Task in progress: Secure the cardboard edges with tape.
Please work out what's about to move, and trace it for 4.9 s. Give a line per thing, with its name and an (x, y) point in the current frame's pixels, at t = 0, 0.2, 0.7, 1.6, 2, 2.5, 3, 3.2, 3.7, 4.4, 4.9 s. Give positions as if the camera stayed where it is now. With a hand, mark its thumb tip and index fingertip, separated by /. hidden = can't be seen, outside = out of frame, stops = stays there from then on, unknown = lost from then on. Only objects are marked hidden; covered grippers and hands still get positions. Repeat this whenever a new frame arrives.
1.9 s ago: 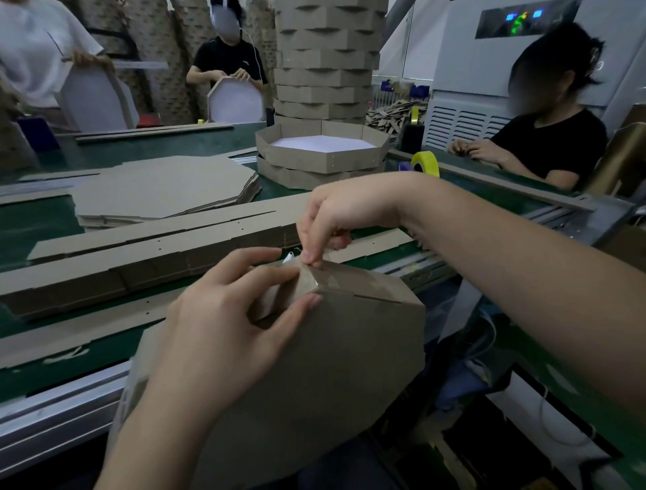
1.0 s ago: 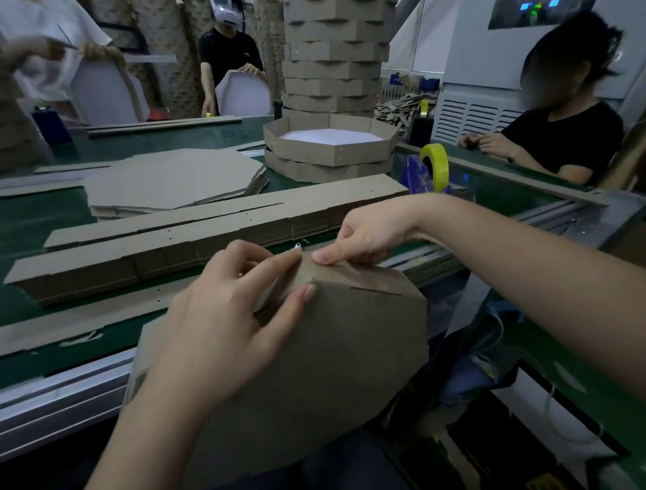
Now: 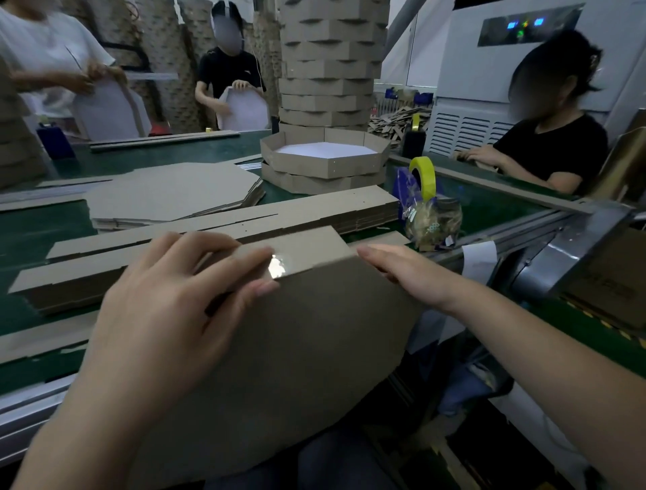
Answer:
octagonal cardboard box: (278, 359) (286, 352) (265, 377) (263, 370) (257, 362) (253, 357) (257, 353) (260, 350) (264, 348) (256, 364) (255, 368)
left hand: (260, 275)/(264, 246) (245, 283)/(250, 251) (316, 293)/(313, 266) (305, 293)/(312, 275) (308, 286)/(317, 275) (312, 279)/(321, 270) (313, 282)/(320, 274) (313, 280)/(319, 273) (320, 281)/(326, 271) (313, 287)/(313, 285) (304, 294)/(309, 286)
right hand: (353, 246)/(338, 276) (361, 231)/(372, 261) (314, 250)/(318, 276) (323, 260)/(335, 278) (316, 266)/(320, 277) (460, 175)/(457, 188) (443, 189)/(440, 187) (448, 196)/(449, 195) (449, 221)/(447, 231) (339, 269)/(331, 276) (325, 279)/(316, 302)

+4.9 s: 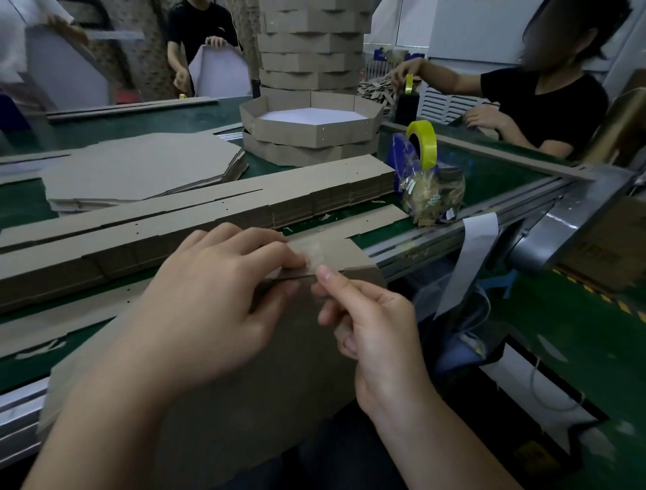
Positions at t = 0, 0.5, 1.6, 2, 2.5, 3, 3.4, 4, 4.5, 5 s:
octagonal cardboard box: (242, 374) (238, 379) (232, 368) (224, 382) (268, 358) (254, 367) (253, 365) (245, 359) (247, 352) (248, 354)
left hand: (297, 286)/(301, 273) (305, 273)/(323, 268) (299, 298)/(289, 273) (354, 281)/(347, 215) (286, 296)/(295, 243) (333, 284)/(331, 261) (323, 277)/(328, 266) (325, 271)/(330, 265) stops
right hand: (320, 266)/(310, 292) (313, 301)/(298, 302) (348, 247)/(339, 228) (345, 238)/(327, 241) (362, 246)/(361, 256) (336, 246)/(342, 256) (323, 251)/(320, 264) (438, 152)/(439, 168) (453, 161)/(452, 158) (459, 208)/(458, 220)

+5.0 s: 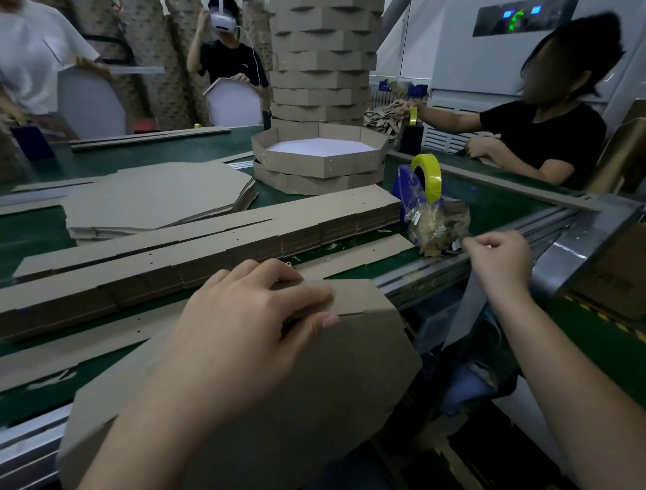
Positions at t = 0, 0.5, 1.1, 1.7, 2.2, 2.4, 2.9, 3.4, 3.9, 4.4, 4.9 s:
octagonal cardboard box: (257, 394) (258, 400) (260, 403) (252, 402) (245, 407) (238, 411) (239, 405) (262, 405) (256, 398) (246, 390) (245, 397)
left hand: (335, 309)/(335, 300) (326, 324)/(325, 308) (328, 326)/(315, 307) (347, 301)/(314, 327) (331, 322)/(305, 324) (312, 340)/(300, 314) (350, 343)/(343, 300) (332, 336)/(337, 314) (336, 318)/(335, 311) (327, 314)/(329, 307) (331, 317)/(333, 309)
right hand: (465, 240)/(464, 252) (367, 288)/(356, 298) (341, 314)/(335, 343) (323, 338)/(332, 364) (366, 315)/(365, 343) (382, 293)/(379, 259) (401, 284)/(367, 285) (355, 283)/(356, 291) (352, 275)/(329, 277) (382, 237)/(367, 233) (442, 196)/(446, 200)

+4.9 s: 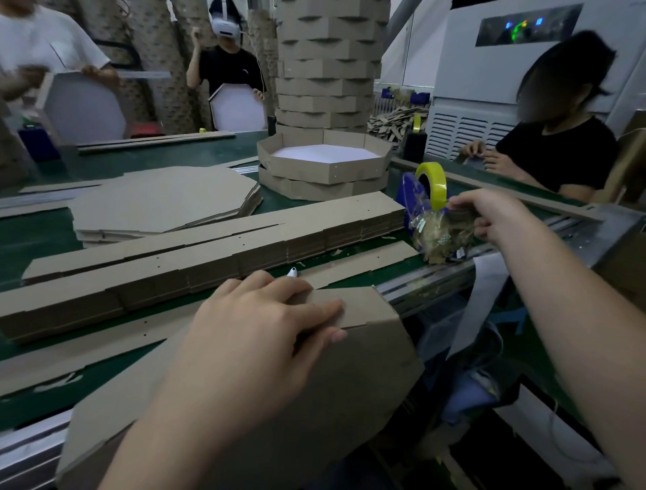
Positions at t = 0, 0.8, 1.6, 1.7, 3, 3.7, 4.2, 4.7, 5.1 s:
octagonal cardboard box: (252, 402) (255, 403) (255, 405) (254, 406) (234, 401) (244, 405) (246, 381) (250, 371) (250, 370)
left hand: (339, 323)/(339, 316) (342, 327)/(337, 326) (328, 336)/(312, 330) (328, 337)/(310, 329) (337, 317)/(305, 332) (313, 367)/(298, 332) (344, 323)/(321, 313) (341, 318)/(317, 312) (338, 318)/(315, 309)
right hand: (447, 204)/(450, 208) (460, 232)/(458, 247) (359, 322)/(337, 331) (349, 317)/(336, 338) (352, 338)/(342, 372) (342, 290)/(347, 294) (447, 184)/(441, 189) (450, 200)/(448, 202) (472, 221)/(472, 225)

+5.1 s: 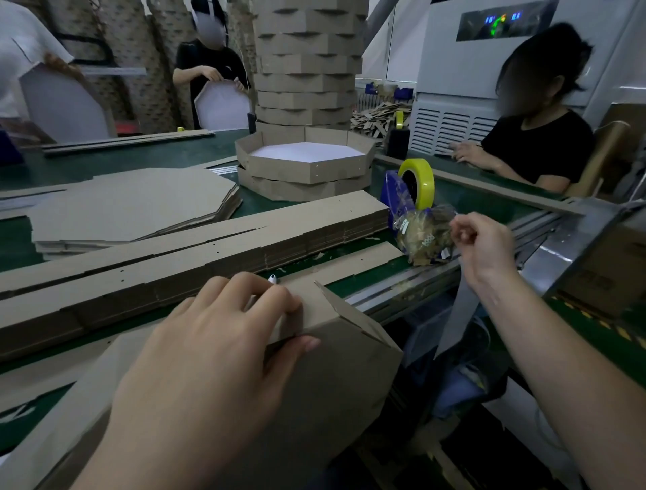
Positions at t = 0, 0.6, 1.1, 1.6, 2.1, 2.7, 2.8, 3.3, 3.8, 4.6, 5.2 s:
octagonal cardboard box: (214, 402) (208, 414) (204, 418) (203, 423) (200, 426) (201, 416) (202, 413) (206, 415) (181, 436) (173, 434) (194, 436)
left hand: (312, 338)/(289, 326) (309, 339)/(288, 325) (309, 345)/(313, 317) (308, 349)/(307, 333) (313, 339)/(314, 314) (310, 340)/(313, 312) (309, 340)/(312, 312) (310, 340)/(311, 314) (317, 341)/(287, 333) (315, 356)/(286, 315) (308, 356)/(296, 330)
right hand: (456, 221)/(456, 225) (348, 275)/(355, 290) (335, 306)/(344, 318) (330, 323)/(377, 342) (441, 191)/(441, 208) (443, 198)/(441, 196) (450, 207)/(448, 205) (445, 238)/(448, 245) (410, 254)/(417, 267) (332, 283)/(347, 294) (317, 315)/(359, 328)

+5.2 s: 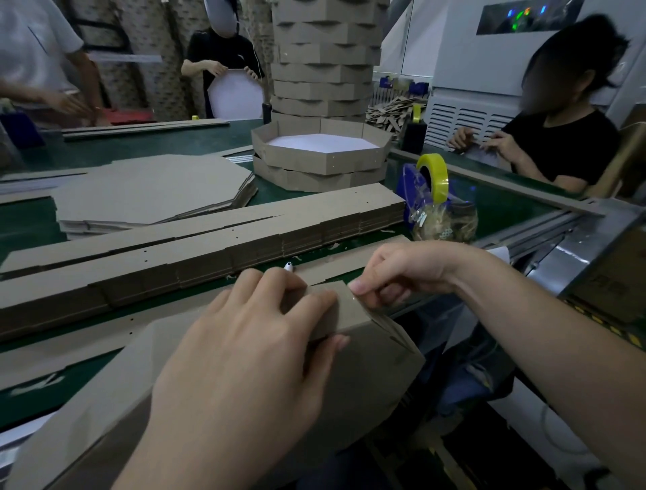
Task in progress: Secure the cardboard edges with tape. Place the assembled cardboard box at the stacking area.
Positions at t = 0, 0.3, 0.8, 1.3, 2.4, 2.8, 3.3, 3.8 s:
octagonal cardboard box: (234, 399) (229, 406) (243, 462) hidden (314, 91) (320, 117) (313, 127) (316, 127)
left hand: (333, 336)/(318, 312) (336, 336)/(317, 303) (343, 390)/(346, 291) unknown
right hand: (337, 300)/(378, 314) (350, 275)/(337, 267) (326, 386)/(309, 264) unknown

